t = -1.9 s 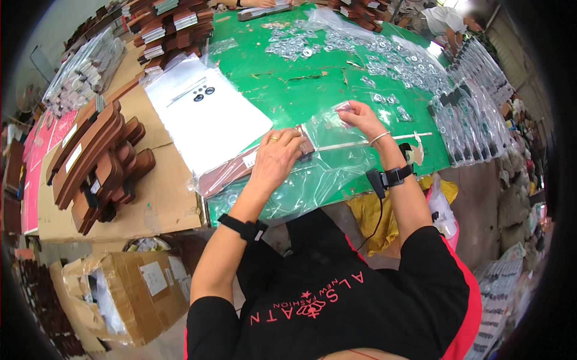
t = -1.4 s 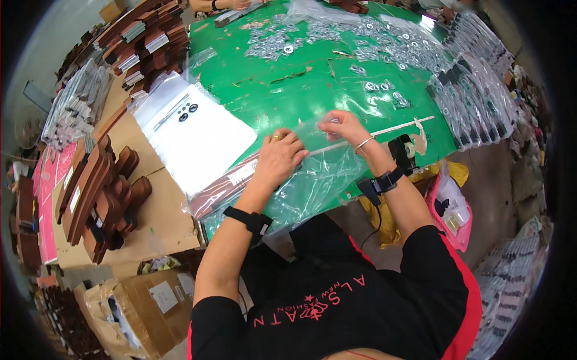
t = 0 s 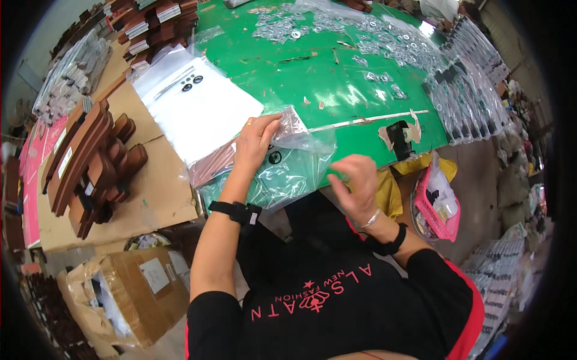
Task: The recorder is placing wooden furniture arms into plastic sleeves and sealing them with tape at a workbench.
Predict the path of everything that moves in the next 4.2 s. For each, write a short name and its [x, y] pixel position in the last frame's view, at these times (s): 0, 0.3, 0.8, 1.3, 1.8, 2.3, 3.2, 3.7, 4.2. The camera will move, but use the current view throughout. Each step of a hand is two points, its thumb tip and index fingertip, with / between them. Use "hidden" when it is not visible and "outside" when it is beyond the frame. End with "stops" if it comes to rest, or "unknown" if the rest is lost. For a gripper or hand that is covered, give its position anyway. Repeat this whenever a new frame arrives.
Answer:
left hand: [272, 123]/[276, 115] [273, 123]/[275, 117] [283, 143]/[279, 117] [275, 153]/[278, 116] [276, 140]/[275, 117] [267, 140]/[256, 112] [284, 154]/[288, 114] [269, 151]/[277, 124] [274, 130]/[269, 131]
right hand: [330, 180]/[336, 158] [309, 158]/[322, 136] [334, 180]/[332, 161] [335, 169]/[329, 147] [301, 149]/[297, 144] [286, 133]/[280, 127] [290, 142]/[289, 129] [290, 143]/[290, 129] [291, 148]/[291, 132]

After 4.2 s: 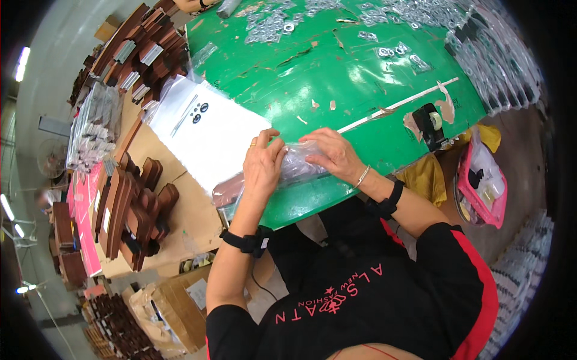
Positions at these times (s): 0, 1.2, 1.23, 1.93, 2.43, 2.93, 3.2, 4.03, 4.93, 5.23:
wooden furniture arms in a clear plastic sleeve: [269, 174] [270, 171] [271, 169] [292, 174] [293, 179] [301, 174] [300, 172] [400, 140] [401, 147] [346, 155]
left hand: [286, 146]/[282, 147] [305, 153]/[291, 140] [307, 153]/[293, 140] [328, 157]/[324, 155] [321, 156]/[331, 147] [329, 168]/[332, 149] [318, 174]/[324, 146] [414, 140]/[427, 118] [408, 150]/[428, 133] [363, 152]/[386, 136]
right hand: [308, 160]/[305, 143] [305, 133]/[307, 133] [305, 133]/[308, 132] [337, 151]/[331, 142] [341, 140]/[333, 133] [387, 136]/[390, 125] [427, 138]/[442, 127] [425, 131]/[434, 123] [425, 148]/[425, 150] [429, 145]/[431, 150]

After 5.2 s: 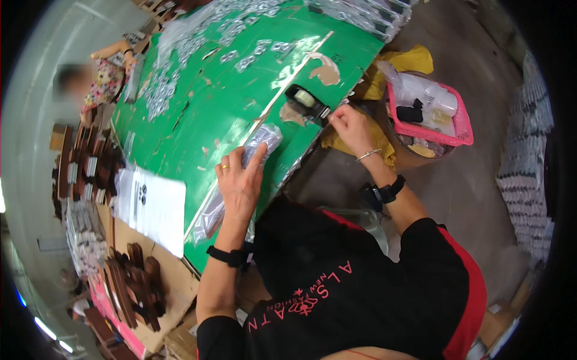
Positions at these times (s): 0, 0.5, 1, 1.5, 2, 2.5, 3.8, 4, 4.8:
wooden furniture arms in a clear plastic sleeve: [238, 182] [237, 195] [241, 192] [237, 187] [233, 185] [227, 188] [217, 197] [223, 190] [235, 184]
left hand: [257, 168]/[264, 145] [260, 174]/[268, 153] [269, 173]/[275, 156] [257, 169]/[257, 150] [255, 170]/[244, 148] [256, 166]/[237, 149] [189, 240]/[186, 225] [184, 227]/[185, 213] [192, 216]/[203, 213]
right hand: [330, 118]/[336, 120] [271, 148]/[277, 148] [270, 147]/[279, 143] [273, 147]/[281, 126] [267, 150]/[276, 131] [265, 152]/[244, 126] [261, 156]/[233, 140] [265, 158]/[236, 141] [240, 196]/[201, 184]

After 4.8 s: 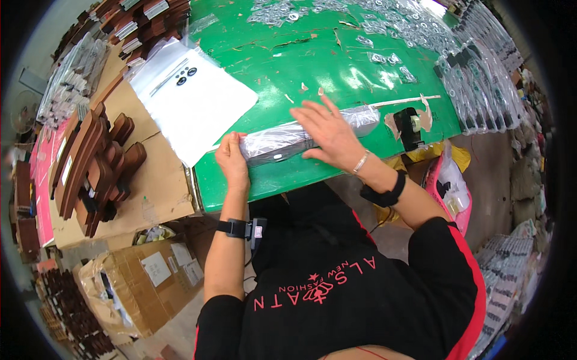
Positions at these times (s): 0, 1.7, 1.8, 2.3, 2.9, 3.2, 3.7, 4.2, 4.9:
wooden furniture arms in a clear plastic sleeve: [305, 137] [317, 115] [305, 108] [298, 112] [288, 120] [289, 122] [293, 121] [292, 116] [281, 123]
left hand: [234, 133]/[246, 138] [270, 154]/[278, 154] [257, 148]/[267, 147] [251, 156]/[259, 153] [256, 162]/[269, 165] [266, 166]/[275, 171] [273, 164]/[273, 164] [286, 171]/[274, 151] [256, 160]/[253, 151]
right hand: [308, 150]/[294, 111] [410, 135]/[420, 127] [417, 131]/[426, 124] [297, 140]/[289, 129] [294, 147]/[294, 131] [303, 144]/[311, 122] [296, 144]/[296, 139] [268, 154]/[267, 147] [281, 128]/[273, 105]

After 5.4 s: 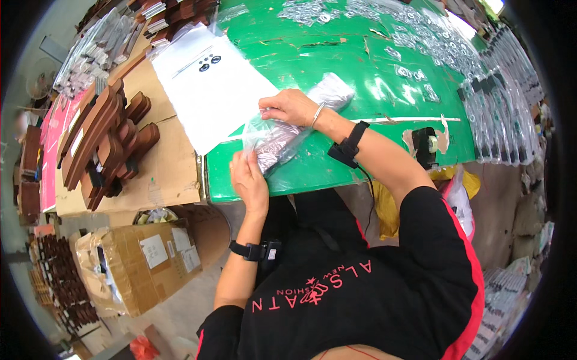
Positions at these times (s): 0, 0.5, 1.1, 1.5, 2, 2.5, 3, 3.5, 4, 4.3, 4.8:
wooden furniture arms in a clear plastic sleeve: [298, 122] [307, 124] [310, 120] [309, 125] [312, 129] [313, 139] [317, 153] [327, 130] [324, 124] stops
left hand: [252, 154]/[253, 153] [254, 146]/[253, 137] [242, 135]/[248, 124] [248, 138]/[256, 132] [247, 144]/[256, 136] [249, 154]/[254, 155] [251, 171]/[253, 161] [289, 179]/[277, 159] [292, 175]/[279, 156] stops
right hand: [262, 118]/[266, 112] [276, 115]/[280, 111] [279, 121]/[285, 114] [328, 114]/[327, 103] [321, 111]/[327, 110] [326, 122]/[332, 122] [334, 139]/[339, 139] [361, 129]/[364, 122] [422, 159]/[436, 151] [426, 151]/[434, 148] [428, 182]/[430, 177]

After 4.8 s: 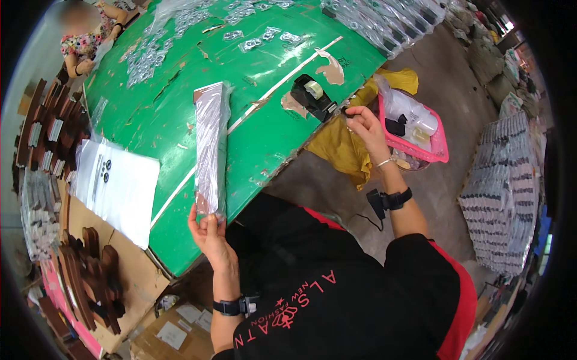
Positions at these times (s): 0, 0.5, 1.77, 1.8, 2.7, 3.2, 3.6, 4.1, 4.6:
wooden furniture arms in a clear plastic sleeve: [212, 149] [222, 145] [223, 139] [224, 139] [219, 144] [213, 158] [213, 152] stops
left hand: [212, 213]/[195, 205] [220, 212]/[203, 204] [222, 202]/[208, 184] [222, 202]/[208, 184] [218, 211]/[204, 191] [199, 229]/[187, 206] [233, 168]/[196, 142] [226, 169]/[205, 147] [224, 166]/[203, 140]
right hand: [347, 123]/[348, 115] [313, 147]/[315, 147] [230, 188]/[229, 168] [231, 189]/[229, 168] [229, 199]/[220, 186] [334, 98]/[346, 84] [326, 110]/[335, 95] [321, 112]/[330, 93] [320, 97]/[328, 84]

